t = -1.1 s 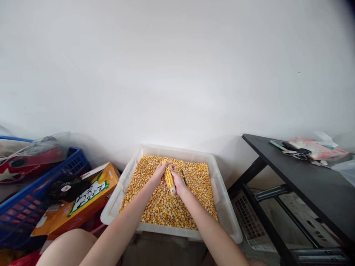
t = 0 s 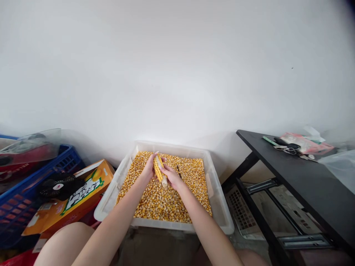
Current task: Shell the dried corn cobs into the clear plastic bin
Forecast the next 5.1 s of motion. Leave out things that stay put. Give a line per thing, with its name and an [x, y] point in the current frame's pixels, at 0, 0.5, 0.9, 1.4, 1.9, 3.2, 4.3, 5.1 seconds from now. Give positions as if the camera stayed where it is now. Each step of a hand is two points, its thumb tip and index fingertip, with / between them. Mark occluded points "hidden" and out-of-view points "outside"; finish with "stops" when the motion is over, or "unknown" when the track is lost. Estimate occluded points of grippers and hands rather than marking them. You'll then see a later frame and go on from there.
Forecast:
left hand: [158, 153]/[164, 158] [152, 151]/[160, 156] [146, 149]/[154, 154] [156, 153]/[153, 155] unknown
right hand: [159, 167]/[157, 164] [161, 166]/[158, 163] [162, 172]/[157, 163] [156, 178]/[160, 164] [158, 176]/[162, 164] [157, 177]/[162, 172] [160, 176]/[161, 171] [166, 176]/[166, 169]

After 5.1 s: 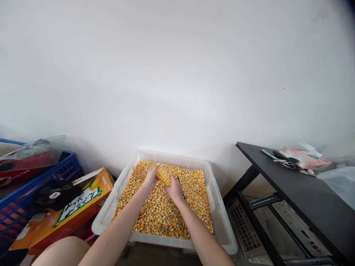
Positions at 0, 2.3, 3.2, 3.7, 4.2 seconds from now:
dried yellow corn cob: [164, 177] [167, 178] [167, 178] [164, 175] [168, 186]
left hand: [160, 164]/[160, 166] [164, 165]/[163, 167] [166, 166]/[165, 163] [165, 165]/[166, 169] [174, 174]/[176, 177]
right hand: [166, 187]/[167, 179] [162, 186]/[164, 183] [163, 182]/[164, 184] [164, 177]/[161, 178] [175, 169]/[173, 170]

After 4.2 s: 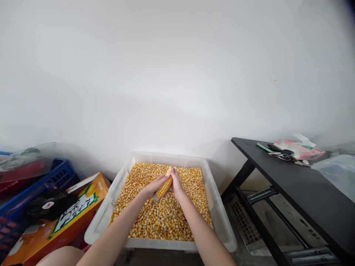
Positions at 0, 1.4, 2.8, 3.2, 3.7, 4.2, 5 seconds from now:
dried yellow corn cob: [164, 187] [174, 180] [178, 179] stops
left hand: [170, 174]/[173, 177] [173, 176]/[173, 180] [174, 178]/[172, 184] [174, 178]/[172, 184] [175, 179]/[173, 184] [174, 177]/[175, 183] [173, 177]/[173, 185]
right hand: [171, 169]/[169, 170] [182, 168]/[183, 168] [186, 167]/[185, 170] [185, 167]/[185, 171] [185, 167]/[185, 171] [186, 166]/[184, 170] [188, 166]/[186, 170]

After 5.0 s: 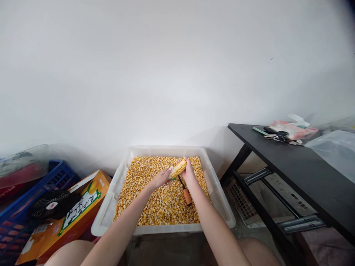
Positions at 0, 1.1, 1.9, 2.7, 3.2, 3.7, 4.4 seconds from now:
dried yellow corn cob: [177, 170] [171, 172] [167, 174] [165, 178] [165, 178] stops
left hand: [172, 168]/[172, 176] [170, 166]/[173, 168] [166, 163]/[172, 170] [165, 163]/[170, 172] [164, 163]/[170, 172] [168, 164]/[172, 169] [168, 162]/[174, 168]
right hand: [186, 156]/[184, 160] [174, 159]/[176, 158] [172, 160]/[173, 159] [169, 162]/[170, 162] [169, 163]/[170, 163] [172, 160]/[173, 160] [172, 160]/[173, 160]

